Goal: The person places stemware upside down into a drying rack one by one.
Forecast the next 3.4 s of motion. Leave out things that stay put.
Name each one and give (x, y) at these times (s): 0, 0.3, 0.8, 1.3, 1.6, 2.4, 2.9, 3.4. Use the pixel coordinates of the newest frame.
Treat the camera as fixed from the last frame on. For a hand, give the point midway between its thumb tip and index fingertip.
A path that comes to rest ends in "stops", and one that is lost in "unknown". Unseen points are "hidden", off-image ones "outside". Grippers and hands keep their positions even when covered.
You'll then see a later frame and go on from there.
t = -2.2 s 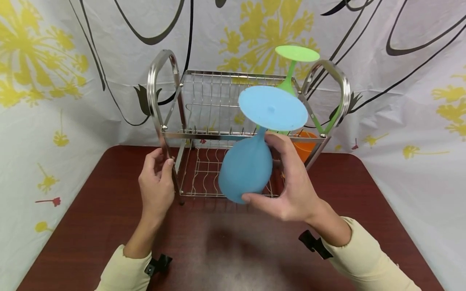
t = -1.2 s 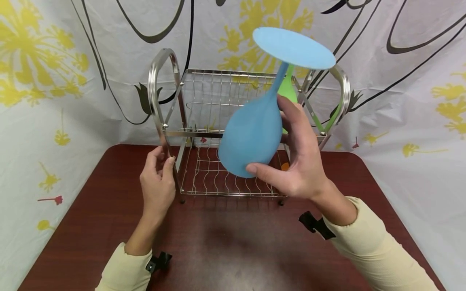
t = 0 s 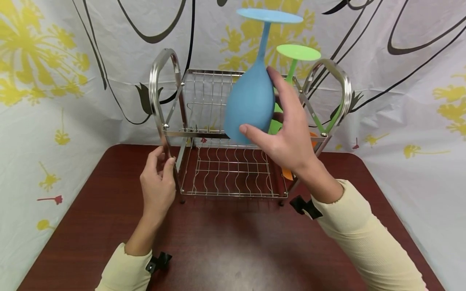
blue plastic goblet: (255, 85) (252, 81) (251, 78) (250, 80) (250, 82) (252, 80) (237, 88) (233, 86)
right hand: (258, 97) (255, 93) (254, 86) (247, 92) (244, 93) (247, 88) (247, 91) (225, 94)

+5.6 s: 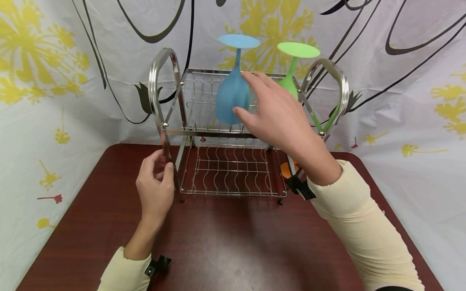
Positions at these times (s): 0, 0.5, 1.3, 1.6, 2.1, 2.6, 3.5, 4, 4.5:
right hand: (241, 89) (251, 103) (264, 124) (269, 131) (274, 145) (286, 154) (306, 163) (316, 165) (320, 159)

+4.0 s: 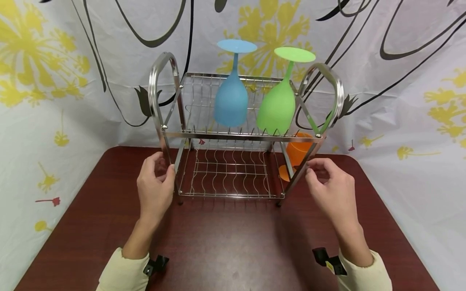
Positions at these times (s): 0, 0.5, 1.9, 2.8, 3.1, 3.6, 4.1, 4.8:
orange plastic goblet: (296, 154) (296, 154) (296, 154) (296, 151) (296, 152) (299, 156) (302, 158) (309, 161)
right hand: (313, 167) (317, 160) (314, 151) (309, 147) (309, 148) (314, 150) (319, 151) (328, 159)

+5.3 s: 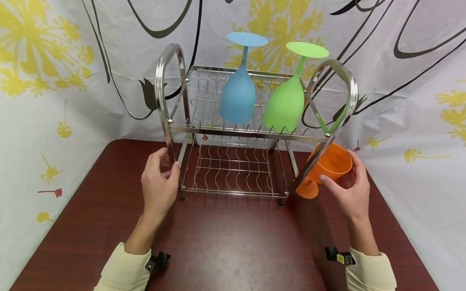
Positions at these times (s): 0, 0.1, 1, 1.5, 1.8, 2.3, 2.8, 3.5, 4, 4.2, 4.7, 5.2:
orange plastic goblet: (323, 167) (324, 169) (328, 179) (327, 181) (323, 183) (313, 180) (307, 176) (296, 174) (283, 173) (277, 172) (265, 175) (258, 175)
right hand: (339, 164) (341, 166) (348, 176) (347, 177) (342, 177) (331, 176) (325, 172) (314, 169) (300, 167) (293, 167) (279, 169) (272, 169)

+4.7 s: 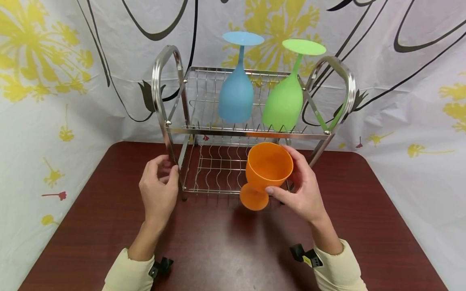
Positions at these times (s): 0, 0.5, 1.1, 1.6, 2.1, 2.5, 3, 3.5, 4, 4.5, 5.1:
orange plastic goblet: (264, 175) (257, 174) (255, 170) (252, 171) (245, 176) (241, 176) (239, 178) (238, 178) (237, 178) stops
left hand: (176, 161) (176, 160) (200, 162) (213, 168) (218, 170) (222, 173) (226, 174) (233, 177) (234, 181) stops
right hand: (278, 167) (271, 168) (269, 170) (265, 175) (258, 182) (254, 186) (251, 192) (248, 194) (250, 199) (249, 199) (249, 192)

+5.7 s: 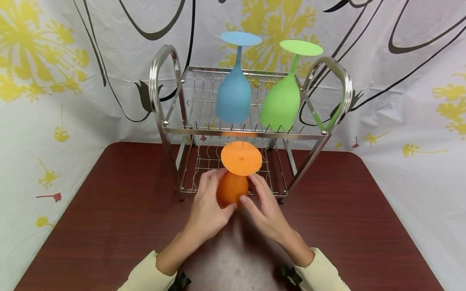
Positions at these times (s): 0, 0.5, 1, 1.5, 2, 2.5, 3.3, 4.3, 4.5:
orange plastic goblet: (234, 180) (236, 180) (231, 176) (223, 169) (213, 160) (207, 154) (204, 148) (202, 141) (199, 125)
left hand: (237, 187) (238, 188) (233, 185) (227, 178) (218, 168) (213, 163) (208, 159) (208, 144) (208, 139)
right hand: (247, 185) (245, 183) (258, 177) (282, 168) (301, 167) (311, 166) stops

